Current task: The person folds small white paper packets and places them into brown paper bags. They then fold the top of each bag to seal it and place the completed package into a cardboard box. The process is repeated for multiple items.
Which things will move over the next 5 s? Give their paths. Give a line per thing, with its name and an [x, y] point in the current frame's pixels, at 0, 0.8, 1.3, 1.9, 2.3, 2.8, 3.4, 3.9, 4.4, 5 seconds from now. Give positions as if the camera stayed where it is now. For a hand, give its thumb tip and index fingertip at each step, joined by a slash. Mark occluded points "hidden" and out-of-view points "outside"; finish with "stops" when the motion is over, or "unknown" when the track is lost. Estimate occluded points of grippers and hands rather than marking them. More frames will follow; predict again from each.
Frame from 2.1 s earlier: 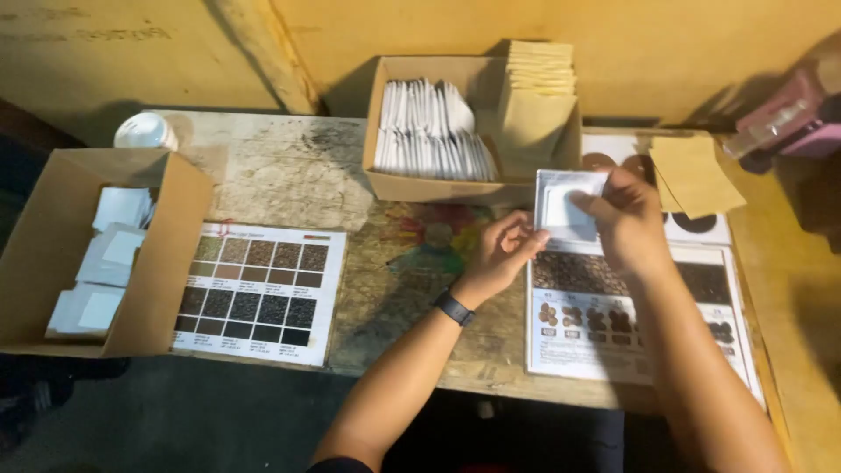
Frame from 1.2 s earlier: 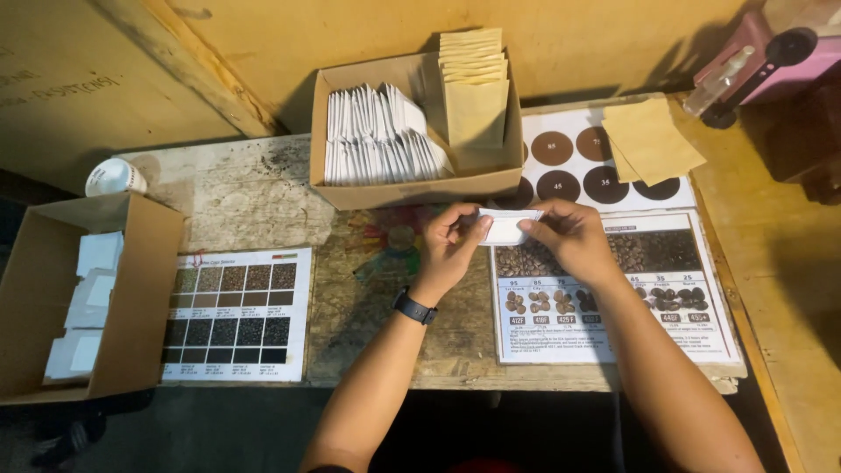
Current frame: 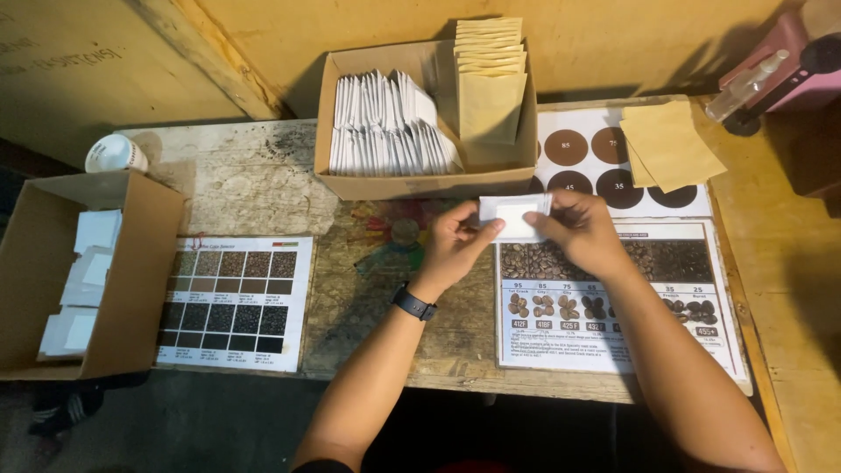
small white paper packet: [514, 218] [523, 217] [515, 214] [511, 227] [519, 230] [502, 205] [510, 216] [507, 219] [507, 210] [512, 203]
left hand: [503, 223]/[499, 213] [519, 242]/[505, 215] [507, 223]/[500, 215] [498, 217]/[497, 213] [507, 224]/[510, 222] [499, 215]/[492, 204] [507, 219]/[503, 211] [485, 214]/[482, 229] [504, 226]/[496, 212] [497, 224]/[483, 193]
right hand: [526, 221]/[524, 213] [526, 210]/[527, 206] [513, 223]/[514, 213] [525, 221]/[521, 216] [530, 213]/[528, 213] [510, 222]/[513, 218] [534, 208]/[532, 207] [526, 211]/[525, 208] [523, 208]/[527, 196] [533, 208]/[533, 198]

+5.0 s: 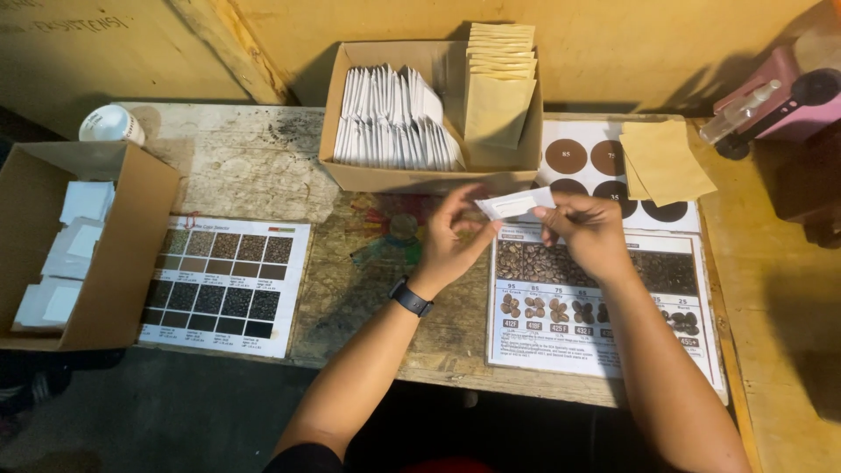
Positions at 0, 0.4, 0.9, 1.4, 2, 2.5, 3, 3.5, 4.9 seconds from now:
small white paper packet: [514, 204] [514, 212] [518, 208] [520, 207] [537, 220] [523, 218] [525, 201] [532, 201] [516, 207]
left hand: [498, 223]/[486, 191] [482, 397]/[599, 367] unknown
right hand: [534, 210]/[535, 200] [534, 217]/[530, 211] [534, 212]/[532, 200] [538, 211]/[536, 200] [566, 206]/[553, 194] [544, 204]/[544, 193] [535, 219]/[540, 208] [550, 204]/[553, 208] [535, 223]/[537, 219]

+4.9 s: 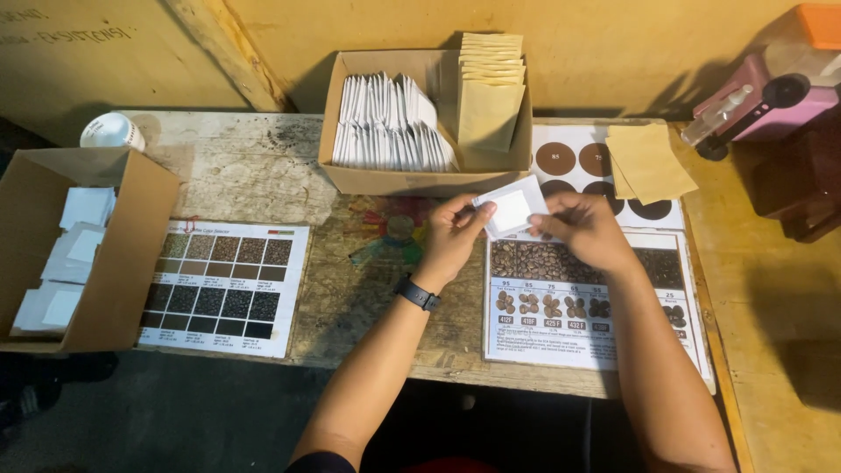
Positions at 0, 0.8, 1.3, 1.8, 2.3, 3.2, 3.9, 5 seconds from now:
small white paper packet: [511, 208] [520, 224] [524, 241] [522, 215] [518, 222] [564, 256] [580, 261] [580, 261]
brown paper bag: [652, 163] [652, 163] [652, 163] [652, 163] [652, 163] [652, 163] [647, 160] [515, 203]
left hand: [495, 208]/[493, 205] [507, 217]/[506, 211] [511, 226]/[507, 217] [504, 214]/[500, 203] [503, 214]/[498, 207] [532, 264]/[535, 258] [529, 254]/[532, 253] [483, 205]/[480, 219]
right hand: [530, 223]/[532, 220] [526, 223]/[527, 222] [525, 221]/[525, 220] [525, 223]/[526, 215] [529, 232]/[533, 222] [580, 253]/[585, 224] [676, 193]/[656, 194] [549, 223]/[554, 204]

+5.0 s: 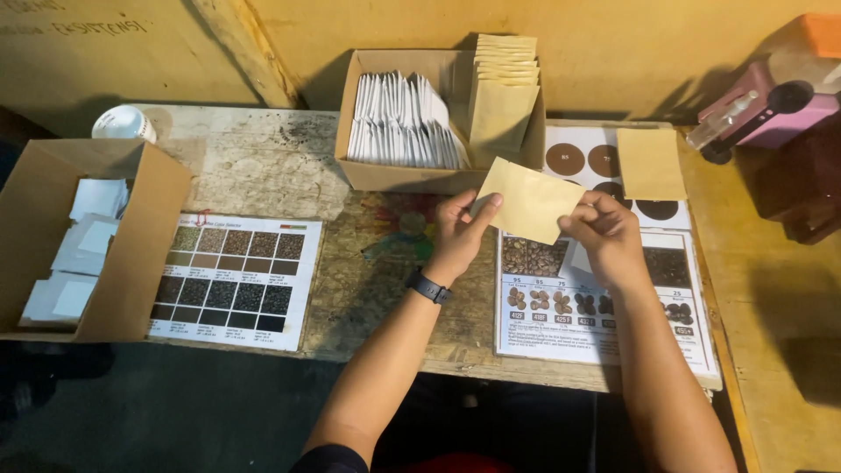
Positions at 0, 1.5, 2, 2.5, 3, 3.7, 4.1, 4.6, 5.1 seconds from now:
brown paper bag: [528, 201] [533, 207] [486, 220] [475, 217] [481, 222] [482, 224] [481, 225] [469, 221] [444, 213]
left hand: [498, 202]/[494, 216] [502, 208]/[492, 190] [480, 209]/[452, 161] [473, 208]/[438, 158] [479, 212]/[473, 154] [472, 209]/[496, 163] [475, 210]/[498, 167] [457, 202]/[474, 165] [427, 191]/[444, 160]
right hand: [562, 221]/[566, 203] [546, 226]/[546, 216] [527, 242]/[523, 233] [517, 256]/[513, 243] [505, 269]/[503, 264] [504, 280]/[504, 273] [490, 277]/[500, 271] [506, 280]/[505, 281] [564, 253]/[610, 282]

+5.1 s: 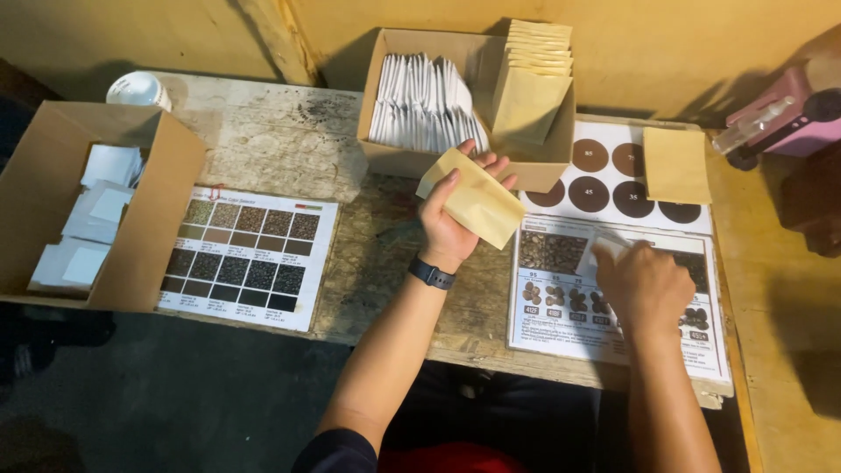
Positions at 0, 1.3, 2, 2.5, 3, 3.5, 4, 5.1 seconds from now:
small white paper packet: [605, 255] [576, 217] [552, 257] [536, 242] [538, 242] [547, 235] [551, 229] [540, 244]
brown paper bag: [472, 198] [506, 231] [471, 195] [479, 189] [481, 189] [487, 190] [492, 190] [508, 189]
left hand: [456, 175]/[474, 145] [533, 228]/[548, 198] [452, 177]/[475, 134] [473, 179]/[498, 136] [467, 168]/[502, 143] [487, 181]/[517, 149] [496, 187]/[522, 152] [532, 208]/[555, 171]
right hand: [586, 248]/[630, 280] [603, 214]/[612, 190] [554, 249]/[549, 237] [534, 235]/[536, 224] [533, 234]/[534, 227] [544, 227]/[543, 221] [532, 237]/[544, 221] [536, 233]/[534, 232]

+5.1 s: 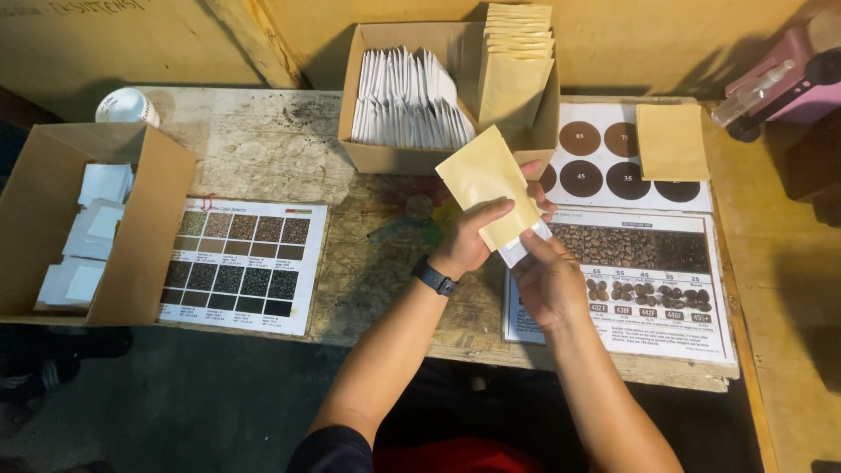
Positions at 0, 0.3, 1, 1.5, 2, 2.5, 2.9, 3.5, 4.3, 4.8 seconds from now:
brown paper bag: [489, 187] [483, 185] [500, 194] [520, 195] [535, 185] [540, 188] [539, 186] [534, 171] [551, 189] [532, 205]
left hand: [514, 205]/[537, 164] [503, 196]/[528, 157] [516, 203]/[543, 162] [514, 188]/[523, 176] [506, 186]/[503, 167] [516, 191]/[506, 170] [517, 192]/[508, 173] [529, 194]/[514, 179] [533, 198]/[527, 194] [523, 196]/[517, 199]
right hand: [523, 229]/[520, 227] [528, 232]/[527, 236] [535, 230]/[531, 226] [539, 228]/[537, 214] [560, 197]/[555, 185] [542, 205]/[546, 196] [536, 207]/[544, 194] [546, 186]/[543, 176] [552, 185]/[545, 197] [536, 198]/[537, 217]

